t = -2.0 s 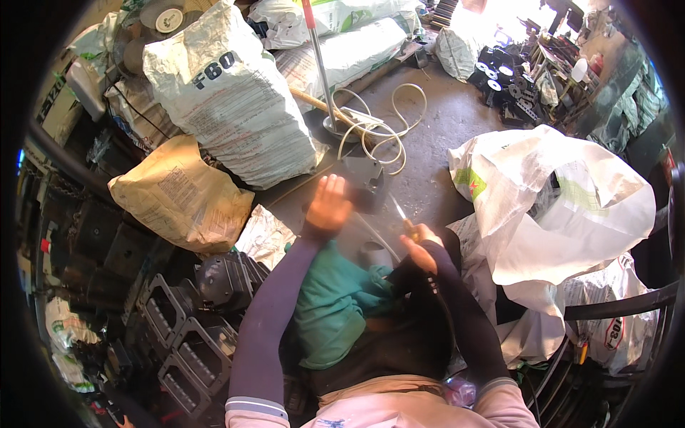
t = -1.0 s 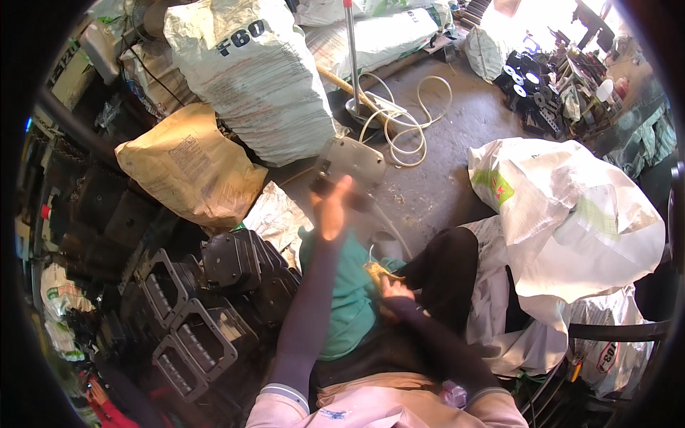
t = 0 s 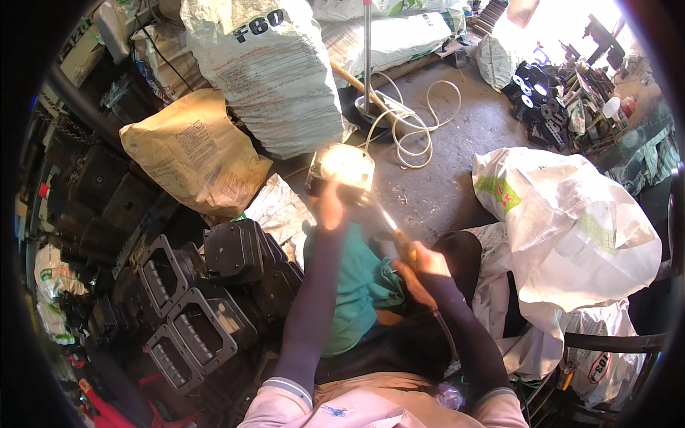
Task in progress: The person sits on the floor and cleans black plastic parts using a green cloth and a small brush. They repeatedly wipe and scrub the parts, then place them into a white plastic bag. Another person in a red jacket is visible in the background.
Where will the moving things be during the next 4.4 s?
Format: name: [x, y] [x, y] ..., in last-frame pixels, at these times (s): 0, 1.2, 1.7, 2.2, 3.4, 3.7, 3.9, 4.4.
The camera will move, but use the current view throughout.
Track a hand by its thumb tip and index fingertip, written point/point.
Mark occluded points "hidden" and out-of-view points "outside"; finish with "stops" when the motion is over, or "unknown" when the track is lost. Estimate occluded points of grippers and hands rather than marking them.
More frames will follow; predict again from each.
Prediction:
black plastic recessed handle housing: [341, 173] [350, 168] [353, 169] [355, 167] [355, 169] [358, 171] [386, 182] [398, 211]
brass air blow gun with hose: [404, 244] [384, 200] [412, 205] [442, 223] [392, 239] [427, 215] [453, 207] [457, 201]
left hand: [335, 173]/[326, 171] [363, 188]/[335, 172] [366, 185]/[336, 168] [351, 184]/[334, 164] [353, 177]/[333, 165] [371, 190]/[344, 169] [387, 207]/[377, 179] [385, 234]/[384, 215]
right hand: [399, 258]/[409, 244] [384, 221]/[393, 209] [404, 228]/[413, 216] [431, 238]/[435, 232] [381, 261]/[393, 252] [418, 232]/[425, 223] [438, 211]/[439, 210] [446, 210]/[442, 200]

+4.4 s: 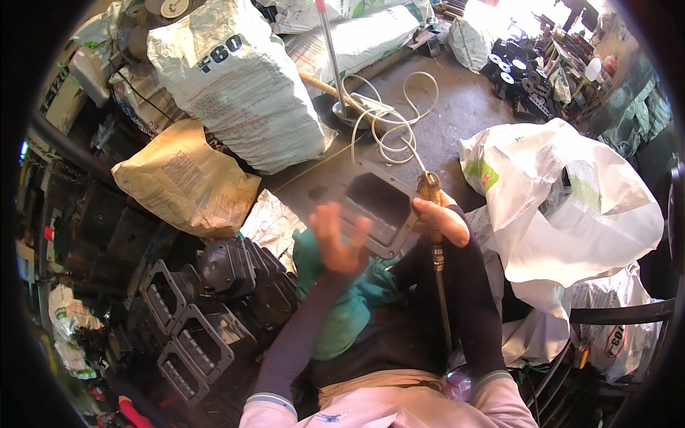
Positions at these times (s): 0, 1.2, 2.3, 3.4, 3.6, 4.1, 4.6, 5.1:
black plastic recessed handle housing: [369, 209] [324, 173] [307, 243] [311, 272] [307, 265] [312, 258] [318, 261] [321, 259]
brass air blow gun with hose: [429, 189] [350, 238] hidden [386, 287] stops
green cloth: [342, 300] [342, 300] [342, 300] [317, 263] [313, 257] [320, 264] [352, 272] [362, 258]
left hand: [361, 232]/[353, 215] [325, 190]/[297, 179] [266, 238]/[279, 231] [259, 263]/[283, 247] [261, 258]/[288, 244] [285, 250]/[296, 238] [284, 252]/[296, 243] [285, 252]/[295, 244]
right hand: [418, 200]/[415, 191] [354, 250]/[357, 231] [377, 284]/[381, 277] [307, 291]/[284, 260] [325, 313]/[300, 289] [324, 245]/[308, 209] [348, 319]/[338, 278] [365, 281]/[359, 251]

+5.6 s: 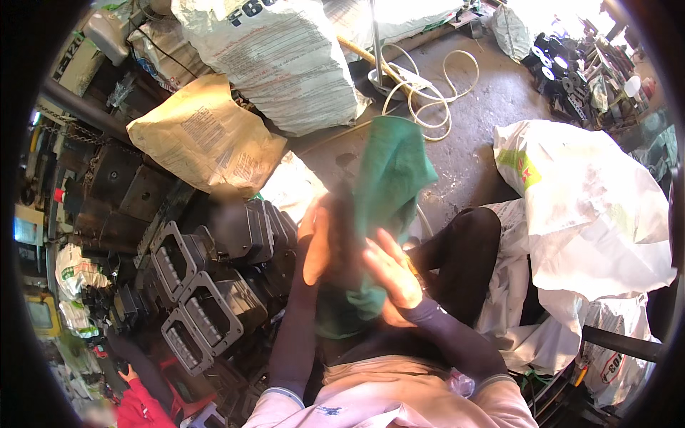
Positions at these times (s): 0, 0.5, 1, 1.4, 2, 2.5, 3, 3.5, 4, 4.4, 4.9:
black plastic recessed handle housing: [342, 235] hidden hidden hidden [332, 255] [330, 255] [327, 255] [325, 255] [337, 244] [329, 249] [342, 261]
green cloth: [383, 203] [356, 222] [351, 216] [352, 226] [359, 223] [354, 242] [361, 213] [373, 255] [354, 230] [364, 242] [398, 253]
left hand: [319, 208]/[326, 196] [324, 263]/[329, 229] [373, 290]/[350, 244] [328, 288]/[339, 276] [308, 252]/[331, 259] [356, 261]/[330, 227] [355, 284]/[334, 226] [304, 272]/[291, 234] [310, 248]/[315, 227] [312, 242]/[318, 225] [296, 261]/[303, 238]
right hand: [374, 276]/[362, 249] [351, 268]/[333, 233] [370, 249]/[353, 216] [359, 284]/[341, 250] [361, 300]/[347, 259] [361, 251]/[345, 225] [363, 284]/[352, 246] [392, 218]/[376, 199] [333, 276]/[332, 219] [372, 290]/[370, 253] [426, 263]/[417, 252]

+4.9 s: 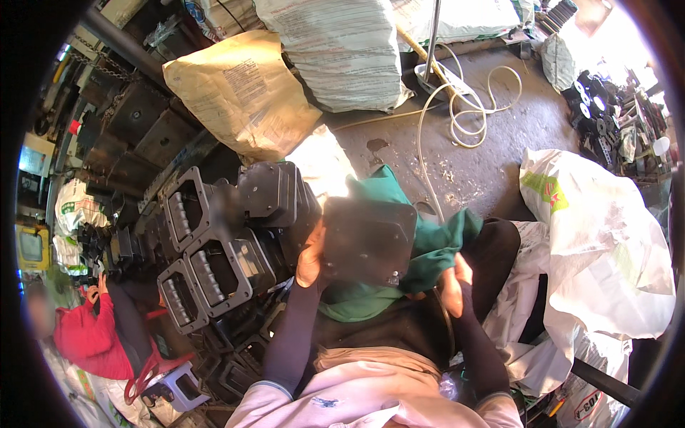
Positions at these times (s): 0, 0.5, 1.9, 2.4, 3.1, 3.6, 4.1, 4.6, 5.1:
black plastic recessed handle housing: [367, 242] [390, 231] [204, 349] [218, 347] hidden hidden hidden hidden hidden
green cloth: [417, 246] [378, 282] [385, 245] stops
clear plastic bag: hidden hidden hidden hidden hidden hidden [613, 247] [590, 237] [600, 244]
large white woven sack with green logo: [599, 246] [599, 246] [599, 246] [599, 246] [599, 246] [599, 246] [611, 275] [587, 254] [583, 253]
left hand: [321, 232]/[331, 211] [346, 227]/[357, 213] [204, 343]/[202, 348] [206, 331]/[205, 344] [211, 331]/[213, 342] [168, 306]/[167, 305] [428, 265]/[433, 251] [443, 220]/[443, 205] [442, 222]/[443, 206]
right hand: [447, 262]/[440, 249] [430, 256]/[425, 237] [465, 227]/[465, 210] [471, 230]/[472, 215] [468, 235]/[469, 220] [465, 244]/[471, 225] [633, 256]/[626, 251] [588, 209]/[590, 214] [585, 218]/[587, 221]

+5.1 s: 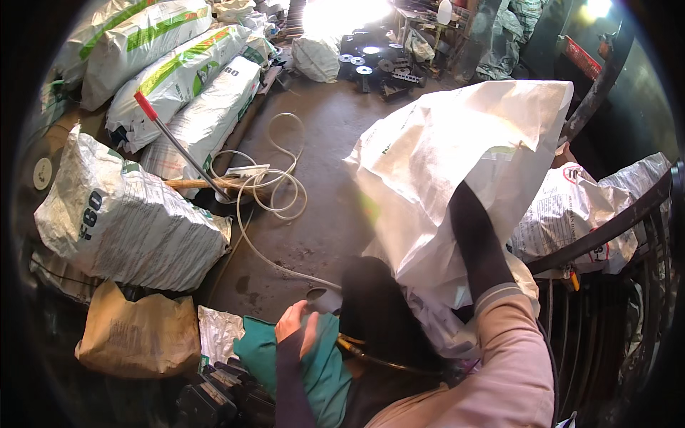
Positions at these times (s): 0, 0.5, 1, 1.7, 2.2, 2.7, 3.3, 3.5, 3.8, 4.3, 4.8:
black plastic recessed handle housing: hidden [471, 185] [484, 201] [482, 223] [252, 274] [227, 344] [252, 342] [251, 337] hidden hidden hidden
clear plastic bag: [453, 171] [467, 173] [465, 187] [461, 195] hidden hidden hidden hidden hidden [420, 172] hidden
large white woven sack with green logo: [455, 182] [466, 185] [481, 187] [481, 187] [494, 172] [455, 168] [440, 170] [452, 180] [467, 194] [455, 196] [451, 205]
left hand: [315, 316]/[304, 304] [321, 306]/[315, 292] [432, 218]/[417, 195] [446, 217]/[444, 208] [224, 242]/[230, 232] [252, 327]/[245, 330] [274, 329]/[267, 332] [267, 331]/[264, 332] [230, 274]/[227, 268] [313, 268]/[306, 254] [282, 274]/[278, 265]
right hand: [425, 162]/[430, 161] [487, 149]/[487, 145] [516, 175]/[509, 163] [515, 178]/[504, 170] [527, 161]/[526, 152] [524, 161]/[524, 164] [528, 177]/[529, 174] [509, 192]/[510, 185] [461, 216]/[456, 201] [443, 148]/[443, 144] [430, 157]/[430, 154]

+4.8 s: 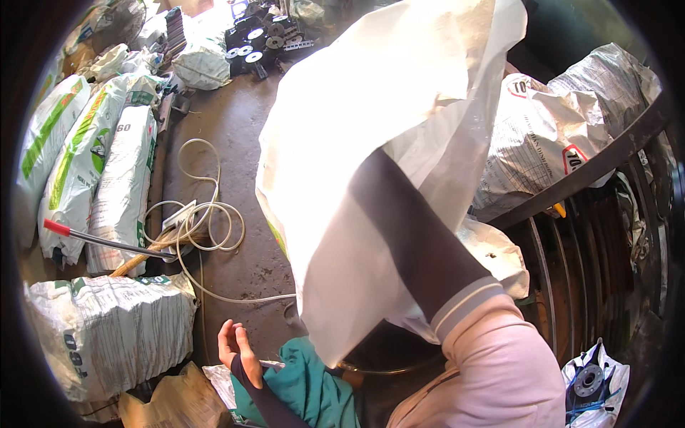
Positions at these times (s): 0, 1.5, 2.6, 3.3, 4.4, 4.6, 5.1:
clear plastic bag: hidden [300, 334] outside hidden hidden hidden hidden
large white woven sack with green logo: [385, 171] [275, 353] [219, 246] [383, 180] [412, 155] [410, 126] [375, 125]
left hand: [238, 329]/[231, 321] [350, 364]/[220, 371] outside [109, 413]/[98, 409] [250, 321]/[247, 320] [247, 322]/[242, 320] [248, 308]/[242, 306]
right hand: [341, 127]/[340, 124] [402, 312]/[381, 318] [263, 313]/[234, 287] [356, 161]/[366, 157] [322, 139]/[318, 127] [323, 140]/[318, 129] [367, 106]/[354, 88]

